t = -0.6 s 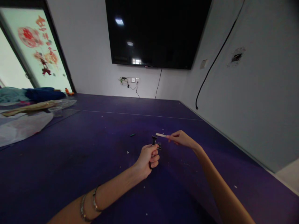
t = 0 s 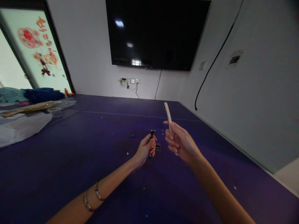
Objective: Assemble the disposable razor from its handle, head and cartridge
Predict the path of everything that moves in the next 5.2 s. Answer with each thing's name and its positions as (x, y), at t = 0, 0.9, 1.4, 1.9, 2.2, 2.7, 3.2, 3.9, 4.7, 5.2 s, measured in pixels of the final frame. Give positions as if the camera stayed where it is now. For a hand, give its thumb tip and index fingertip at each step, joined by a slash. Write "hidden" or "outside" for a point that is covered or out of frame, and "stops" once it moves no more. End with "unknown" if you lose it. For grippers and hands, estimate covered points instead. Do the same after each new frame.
black and silver razor handle: (151, 143) (154, 142) (152, 142) (138, 127) (139, 128) (145, 134) (146, 136) (149, 140) (147, 138) (150, 141)
white toothbrush: (171, 129) (159, 158) (158, 165) (171, 145) (161, 156) (152, 159) stops
dark razor cartridge: hidden hidden hidden hidden hidden hidden hidden (156, 145) (157, 138) (157, 134)
left hand: (156, 138)/(155, 140) (160, 141)/(158, 142) (157, 139)/(154, 141) (144, 124)/(143, 124) (145, 124)/(144, 125) (151, 129)/(150, 131) (152, 131)/(152, 133) (153, 137)/(154, 139) (152, 135)/(151, 137) (151, 139)/(154, 139)
right hand: (170, 125)/(164, 124) (157, 155)/(156, 160) (157, 157)/(155, 162) (170, 141)/(169, 145) (159, 150)/(161, 155) (153, 154)/(154, 156) (154, 148)/(157, 153) (158, 147)/(155, 146) (162, 140)/(156, 137) (162, 136)/(158, 134)

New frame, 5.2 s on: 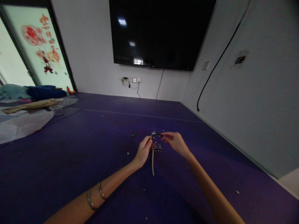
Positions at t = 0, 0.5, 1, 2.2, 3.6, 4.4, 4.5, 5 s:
black and silver razor handle: (151, 141) (157, 143) (157, 143) (159, 146) (146, 152) (146, 155) stops
dark razor cartridge: (159, 134) (158, 134) (157, 134) (157, 137) (148, 142) stops
left hand: (153, 139)/(155, 139) (160, 146)/(159, 145) (159, 146)/(158, 145) (161, 148)/(161, 147) (135, 121)/(138, 127) (133, 129)/(134, 131) (131, 132)/(132, 133) (132, 136)/(132, 135)
right hand: (164, 137)/(160, 135) (163, 136)/(157, 135) (163, 136)/(157, 135) (163, 136)/(156, 136) (149, 153)/(152, 159) (153, 149)/(155, 155) (157, 147)/(159, 153) (164, 143)/(165, 149)

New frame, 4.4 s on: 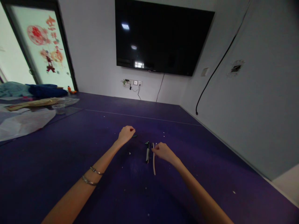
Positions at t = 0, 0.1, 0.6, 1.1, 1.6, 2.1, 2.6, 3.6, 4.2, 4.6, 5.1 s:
dark razor cartridge: (135, 136) (135, 136) (135, 136) (134, 137) (150, 137) (157, 143) (159, 145) stops
left hand: (134, 130)/(135, 132) (132, 132)/(133, 134) (133, 137)/(132, 136) (133, 137)/(133, 138) (146, 137)/(147, 139) (153, 141)/(154, 145) (158, 151)/(159, 144) (158, 152)/(158, 148) (157, 152)/(159, 149) (158, 152)/(158, 150) (158, 146)/(158, 143)
right hand: (154, 149)/(155, 156) (157, 148)/(159, 154) (164, 145)/(165, 150) (164, 144)/(165, 150) (162, 142)/(159, 140) (160, 145)/(158, 144) (162, 146)/(160, 145) (162, 147)/(159, 148) (163, 147)/(159, 147) (162, 147)/(159, 147) (164, 144)/(162, 143)

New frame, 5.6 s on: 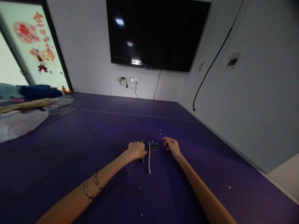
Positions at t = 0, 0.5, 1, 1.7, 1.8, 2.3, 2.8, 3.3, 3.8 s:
black and silver razor handle: (143, 152) (144, 152) (144, 145) (155, 153) (164, 155) (197, 158) stops
white toothbrush: (149, 157) (149, 157) (149, 157) (149, 157) (149, 157) (149, 157) (150, 157) (161, 155) (171, 157)
dark razor cartridge: (143, 141) (143, 142) (145, 134) (158, 139) (165, 138) (189, 147) stops
left hand: (146, 152)/(142, 150) (146, 153)/(143, 153) (146, 147)/(142, 151) (155, 155)/(151, 157) (155, 155)/(150, 158) (152, 157)/(147, 158) (151, 157)/(148, 159) (160, 158)/(156, 158) (170, 161)/(164, 162)
right hand: (165, 137)/(162, 139) (165, 138)/(162, 139) (164, 138)/(163, 139) (156, 150)/(157, 149) (164, 150)/(164, 148) (195, 155)/(194, 155) (195, 155)/(193, 156) (171, 149)/(171, 144) (172, 150)/(172, 147)

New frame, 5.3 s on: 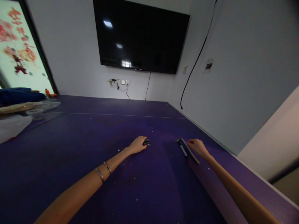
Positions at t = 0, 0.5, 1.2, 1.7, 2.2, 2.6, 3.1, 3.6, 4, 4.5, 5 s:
clear cartridge tray: (147, 142) (161, 149) (188, 144) (196, 148) stops
left hand: (146, 145)/(148, 139) (160, 154)/(163, 143) (150, 147)/(152, 139) (129, 139)/(129, 136) (126, 138)/(126, 135) (123, 137)/(122, 135) (123, 139)/(124, 137) stops
right hand: (187, 143)/(186, 144) (172, 158)/(166, 141) (191, 149)/(187, 141) (200, 153)/(193, 145) (199, 150)/(194, 141) (179, 137)/(177, 136) (159, 143)/(159, 138) (159, 144)/(159, 140) (159, 144)/(159, 140) (159, 144)/(159, 140) (166, 139)/(164, 135)

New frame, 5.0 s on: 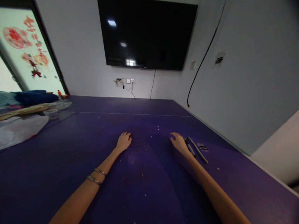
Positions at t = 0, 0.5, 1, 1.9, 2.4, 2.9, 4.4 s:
black and silver razor handle: (191, 149) (191, 149) (190, 147) (158, 137) (147, 140) (142, 142) (142, 140)
white toothbrush: (198, 150) (198, 150) (198, 150) (198, 150) (198, 150) (198, 150) (157, 145)
dark razor cartridge: (185, 139) (185, 139) (185, 139) (155, 132) (145, 131) (141, 134) (141, 134)
left hand: (130, 137)/(131, 135) (130, 137)/(130, 134) (130, 137)/(130, 134) (161, 136)/(159, 143) (149, 137)/(147, 141) (143, 140)/(141, 141) (144, 143)/(141, 145)
right hand: (172, 137)/(170, 133) (193, 147)/(191, 147) (192, 151)/(192, 152) (163, 145)/(161, 142) (167, 144)/(166, 145) (187, 148)/(186, 152) (157, 145)/(159, 147)

